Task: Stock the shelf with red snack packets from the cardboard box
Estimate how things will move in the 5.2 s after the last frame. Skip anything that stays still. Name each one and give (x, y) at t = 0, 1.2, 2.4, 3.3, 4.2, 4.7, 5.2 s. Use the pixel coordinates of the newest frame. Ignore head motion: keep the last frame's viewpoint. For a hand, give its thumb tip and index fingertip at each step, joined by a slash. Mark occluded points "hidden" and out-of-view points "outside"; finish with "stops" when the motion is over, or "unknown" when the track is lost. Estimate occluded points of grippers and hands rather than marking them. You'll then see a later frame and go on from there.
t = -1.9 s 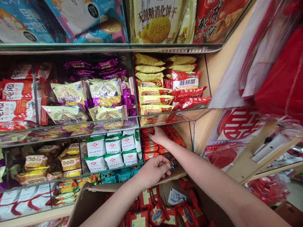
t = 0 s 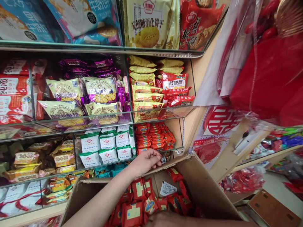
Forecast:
red snack packet: hidden (155, 154) (160, 139) (141, 132) hidden hidden hidden
left hand: (164, 155)/(161, 159) (147, 138)/(149, 152) (153, 149)/(151, 141) (159, 158)/(163, 161) (157, 159)/(161, 162) (159, 157)/(164, 160) (162, 157)/(165, 160)

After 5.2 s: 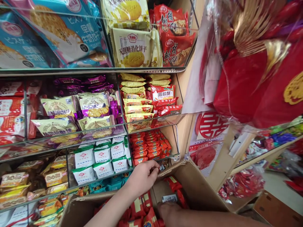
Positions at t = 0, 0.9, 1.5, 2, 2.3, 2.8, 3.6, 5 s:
red snack packet: hidden (154, 160) (153, 160) (150, 156) (147, 156) (154, 156) (138, 144) hidden
left hand: (158, 168)/(161, 171) (146, 150)/(147, 156) (152, 153)/(147, 153) (143, 147)/(147, 150) (148, 154)/(144, 144) (153, 160)/(146, 148) (155, 168)/(158, 171) (157, 169)/(161, 171)
right hand: outside/(157, 219) (158, 144)/(160, 154) (160, 147)/(162, 157) (157, 161)/(154, 155) (154, 166)/(153, 153) (157, 158)/(156, 149) (140, 145)/(138, 136) unknown

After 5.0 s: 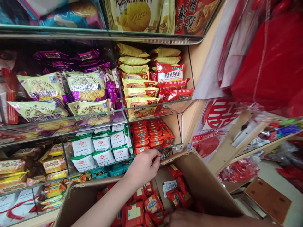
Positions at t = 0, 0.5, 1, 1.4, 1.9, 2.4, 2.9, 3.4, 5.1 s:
red snack packet: hidden (162, 167) (159, 155) (157, 152) (162, 136) (142, 135) (142, 136) (141, 135) hidden
left hand: (158, 158)/(162, 160) (149, 145)/(160, 154) (150, 142)/(151, 152) (147, 140)/(149, 151) (154, 147)/(151, 159) (161, 157)/(159, 167) (162, 157)/(159, 167) (161, 158)/(158, 168) (152, 142)/(159, 155)

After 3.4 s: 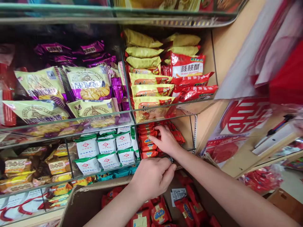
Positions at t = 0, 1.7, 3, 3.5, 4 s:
red snack packet: hidden hidden (176, 155) (175, 160) (152, 142)
left hand: (173, 167)/(169, 177) (162, 148)/(170, 163) (167, 153)/(163, 146) (169, 154)/(166, 144) (174, 172)/(173, 175)

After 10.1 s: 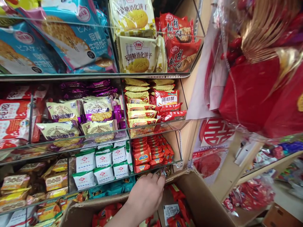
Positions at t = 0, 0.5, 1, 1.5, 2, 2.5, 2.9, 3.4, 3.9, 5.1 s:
red snack packet: hidden hidden hidden (159, 192) (161, 190) (149, 166) (154, 166) (157, 165) (157, 163) hidden
left hand: (161, 188)/(164, 180) (162, 187)/(163, 180) (156, 169)/(161, 172) (164, 175)/(163, 181) (161, 173)/(160, 179) (148, 159)/(145, 151) (154, 163)/(148, 153) (151, 158)/(150, 166) (150, 158)/(148, 165) (156, 166)/(157, 168)

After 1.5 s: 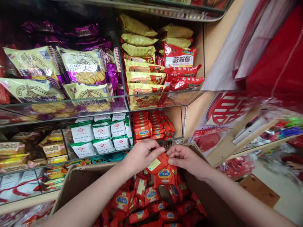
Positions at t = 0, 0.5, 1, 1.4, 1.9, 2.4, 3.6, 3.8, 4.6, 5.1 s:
red snack packet: (157, 163) (160, 162) (148, 140) (154, 140) (156, 139) (157, 137) hidden hidden hidden hidden
left hand: (163, 149)/(161, 154) (161, 147)/(158, 152) (148, 133)/(144, 125) (154, 137)/(148, 128) (151, 132)/(149, 140) (149, 132)/(147, 139) (155, 140)/(156, 143) stops
right hand: (167, 161)/(168, 157) (158, 172)/(157, 162) (159, 143)/(149, 131) (158, 124)/(159, 133) (164, 124)/(166, 135) (161, 132)/(160, 128) (152, 112)/(149, 109) (151, 110)/(149, 107) (160, 157)/(155, 157) (137, 191)/(137, 190)

